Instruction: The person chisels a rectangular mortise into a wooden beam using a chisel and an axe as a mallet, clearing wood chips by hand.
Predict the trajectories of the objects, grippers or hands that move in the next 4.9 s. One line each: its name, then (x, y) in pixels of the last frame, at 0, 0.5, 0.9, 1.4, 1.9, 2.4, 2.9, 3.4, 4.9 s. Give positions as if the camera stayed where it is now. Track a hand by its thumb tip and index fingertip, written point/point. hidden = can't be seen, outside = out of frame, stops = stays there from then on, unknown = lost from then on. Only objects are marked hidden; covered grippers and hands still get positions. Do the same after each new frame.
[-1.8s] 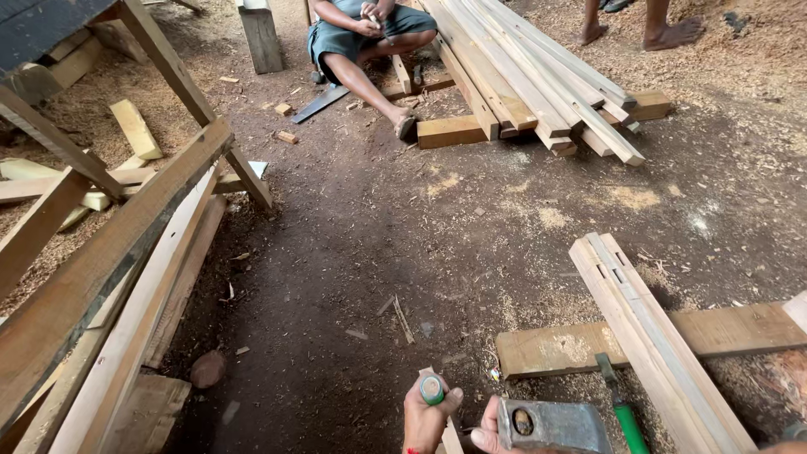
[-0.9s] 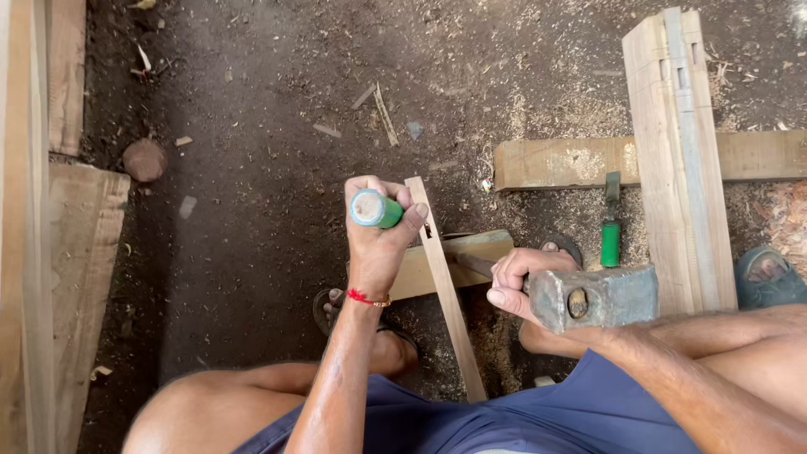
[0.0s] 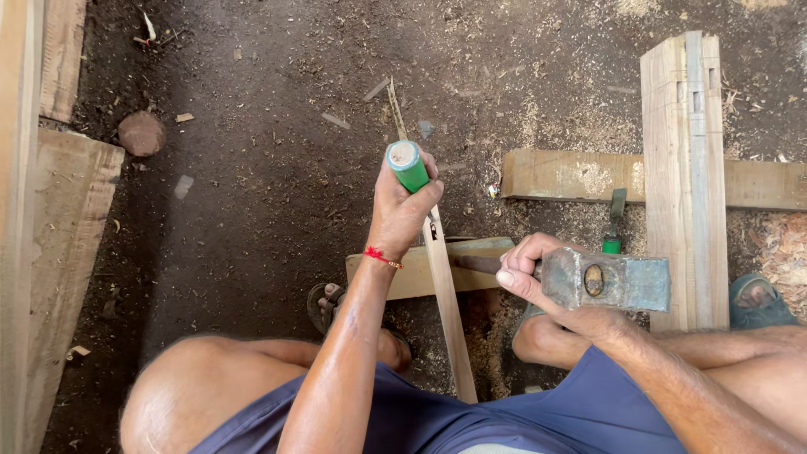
narrow chisel with green handle: (412, 177) (410, 177) (439, 153) (430, 167) (444, 201) (449, 207) (443, 222) (446, 222) (442, 267)
steel axe with dark wooden handle: (586, 277) (586, 286) (590, 283) (584, 287) (649, 212) (607, 169) (572, 188) (612, 192) (520, 211)
left hand: (439, 186)/(426, 166) (436, 187)/(426, 170) (458, 171)/(451, 137) (451, 188)/(447, 161) (460, 217)/(460, 188) (468, 227)/(468, 197) (459, 239)/(461, 225) (462, 232)/(465, 222) (455, 250)/(454, 243)
right hand: (502, 276)/(523, 276) (500, 283)/(521, 285) (502, 281)/(523, 283) (490, 289)/(506, 288) (539, 252)/(547, 232) (546, 211)/(553, 193) (534, 215)/(534, 180) (544, 234)/(548, 197) (488, 228)/(505, 210)

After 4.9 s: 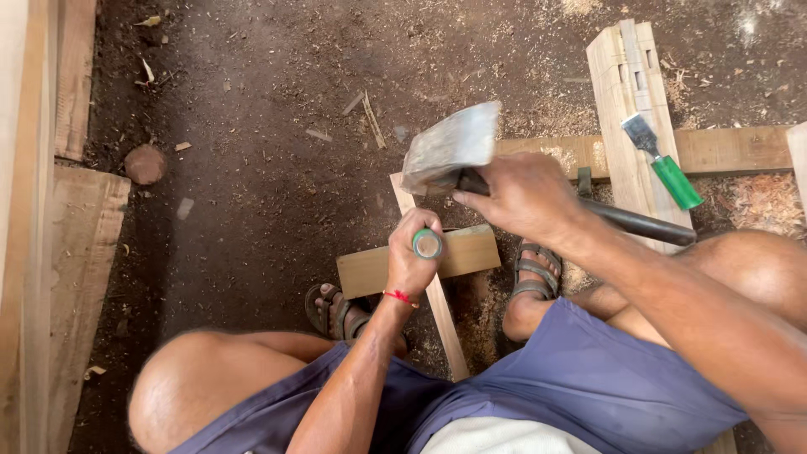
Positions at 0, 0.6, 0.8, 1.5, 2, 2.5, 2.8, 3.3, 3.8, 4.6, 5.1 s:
narrow chisel with green handle: (425, 241) (410, 211) (408, 192) (407, 201) (385, 107) (443, 234) (445, 231) (443, 231) (448, 233) (441, 228) (448, 221)
steel axe with dark wooden handle: (485, 174) (516, 148) (572, 169) (575, 237) (553, 250) (533, 241) (538, 234) (533, 233) stops
left hand: (437, 224)/(434, 216) (438, 209)/(430, 205) (435, 197)/(426, 190) (441, 191)/(425, 197) (411, 119)/(401, 104) (479, 266)/(469, 243) (479, 261)/(469, 237) (479, 257)/(464, 238) (481, 259)/(471, 240) (474, 248)/(461, 227) (484, 244)/(469, 225)
right hand: (457, 193)/(473, 176) (483, 181)/(490, 170) (478, 199)/(497, 196) (481, 244)/(504, 244) (480, 258)/(499, 257) (477, 264)/(503, 247) (479, 251)/(501, 243) stops

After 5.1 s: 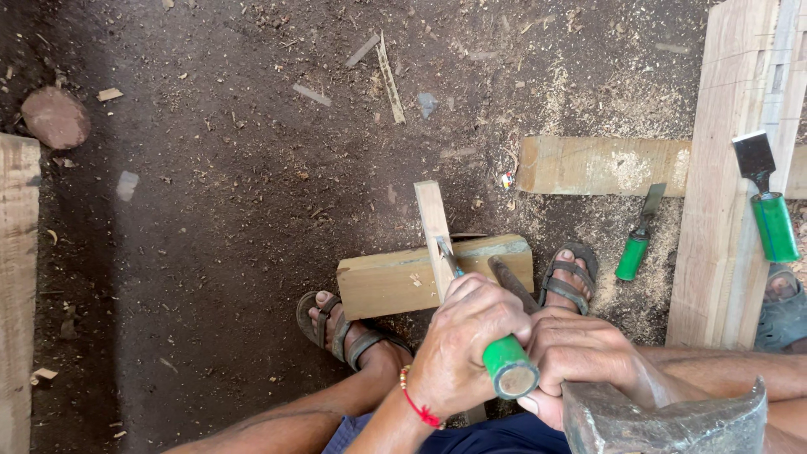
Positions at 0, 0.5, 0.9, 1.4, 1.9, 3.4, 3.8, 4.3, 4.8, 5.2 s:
narrow chisel with green handle: (484, 318) (479, 336) (484, 328) (488, 334) (473, 338) (438, 275) (437, 263) (436, 253) (431, 269) (428, 278)
steel axe with dark wooden handle: (620, 404) (617, 408) (625, 405) (606, 413) (600, 394) (654, 345) (652, 367) outside (774, 416) (622, 373)
left hand: (535, 370)/(517, 341) (530, 399)/(515, 365) (540, 386)/(517, 353) (550, 402)/(524, 362) (514, 395)/(505, 365) (472, 310)/(495, 260) (462, 292)/(487, 262) (464, 288)/(479, 251) (462, 292)/(475, 250) (455, 296)/(460, 268)
right hand: (531, 407)/(566, 398) (526, 417)/(564, 403) (529, 404)/(568, 399) (540, 393)/(580, 392) (557, 389)/(586, 375) (581, 386)/(571, 346) (548, 396)/(538, 351) outside/(554, 428) (537, 387)/(526, 351) (538, 394)/(525, 361)

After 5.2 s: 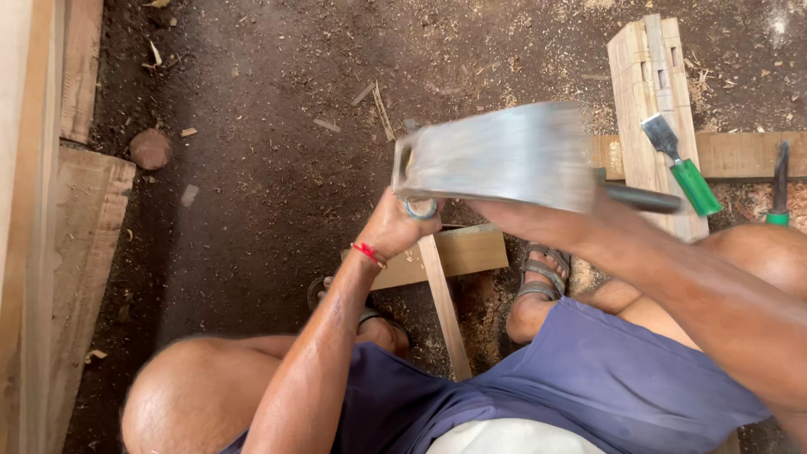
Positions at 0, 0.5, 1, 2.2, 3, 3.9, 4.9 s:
narrow chisel with green handle: (420, 208) (416, 217) (421, 224) (423, 191) (427, 201) (406, 148) (366, 209)
steel axe with dark wooden handle: (511, 164) (494, 188) (492, 190) (632, 183) (511, 183) (556, 211) (559, 194)
left hand: (439, 222)/(442, 200) (438, 222)/(430, 175) (447, 224)/(443, 197) (449, 202)/(449, 182) (454, 204)/(454, 187) (423, 82)/(413, 86) (366, 219)/(343, 204)
right hand: (469, 190)/(460, 172) (469, 193)/(470, 195) (473, 199)/(481, 200) (493, 202)/(491, 180) (486, 181)/(487, 180) (478, 222)/(492, 227) (486, 207)/(496, 210)

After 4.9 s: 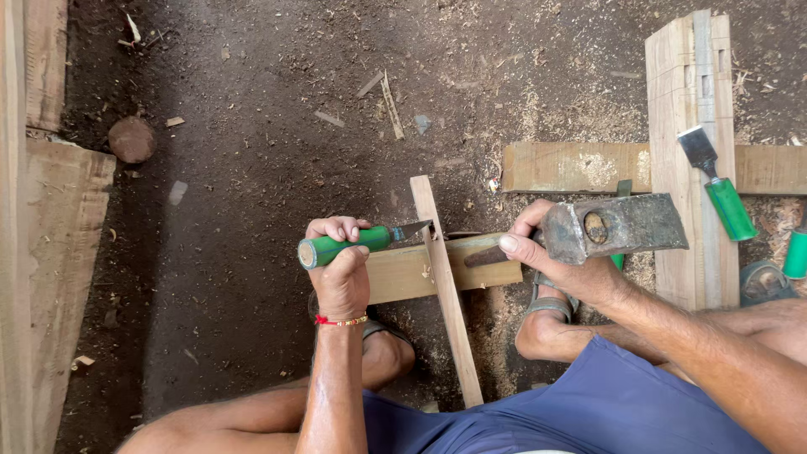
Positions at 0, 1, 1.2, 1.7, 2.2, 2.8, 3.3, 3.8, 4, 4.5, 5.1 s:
narrow chisel with green handle: (364, 241) (370, 234) (369, 244) hidden hidden hidden hidden (420, 222) (431, 241) (419, 160) (513, 186)
steel axe with dark wooden handle: (593, 232) (530, 192) (464, 206) (458, 209) (478, 224) (486, 236) (503, 241) (620, 233) outside outside outside
left hand: (364, 252)/(337, 236) (392, 243)/(369, 229) (410, 235)/(372, 192) (417, 233)/(393, 198) (432, 227)/(403, 195) (444, 223)/(424, 196) (443, 217)/(436, 201) (462, 227)/(446, 218) (471, 230)/(453, 234) (449, 95)/(432, 102) (555, 210)/(548, 161)
right hand: (506, 243)/(516, 244) (443, 252)/(446, 231) (426, 248)/(414, 218) (448, 241)/(451, 229) (466, 244)/(451, 209) (470, 250)/(460, 224) (486, 248)/(477, 230) (564, 225)/(579, 215) (684, 188)/(726, 180) (773, 166)/outside (788, 181)/outside

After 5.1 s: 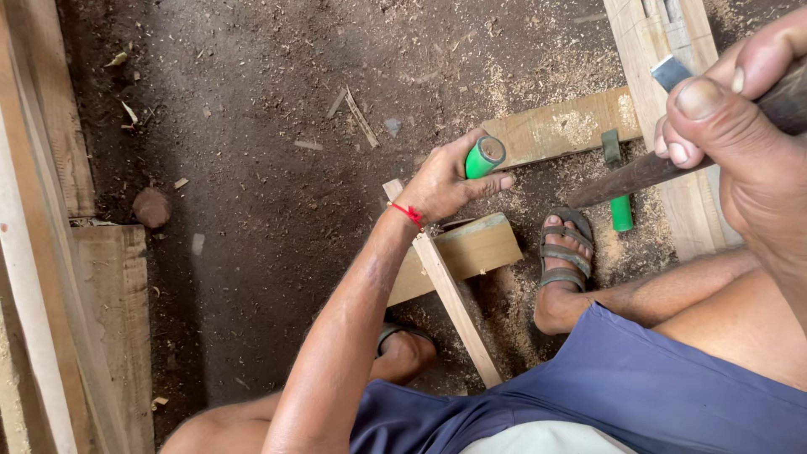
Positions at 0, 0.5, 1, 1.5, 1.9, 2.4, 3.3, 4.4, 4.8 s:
narrow chisel with green handle: (469, 170) (483, 168) (484, 172) (442, 191) (408, 213) (396, 215) hidden (363, 157) (371, 162)
steel axe with dark wooden handle: (738, 129) (748, 136) (700, 126) (621, 164) (559, 219) (492, 229) (472, 214) (539, 226) (529, 220)
left hand: (512, 184)/(500, 137) (519, 184)/(508, 144) (512, 191)/(510, 162) (469, 211)/(463, 186) (435, 236)/(432, 202) (436, 234)/(429, 205) (434, 235)/(428, 197) (375, 130)/(362, 133) (379, 135)/(370, 137)
right hand: (700, 105)/(744, 109) (698, 107)/(748, 111) (575, 153)/(590, 133) (549, 144)/(546, 134) (463, 217)/(460, 204) (440, 245)/(447, 227) (446, 233)/(452, 224) (454, 255)/(482, 244) (449, 243)/(476, 237)

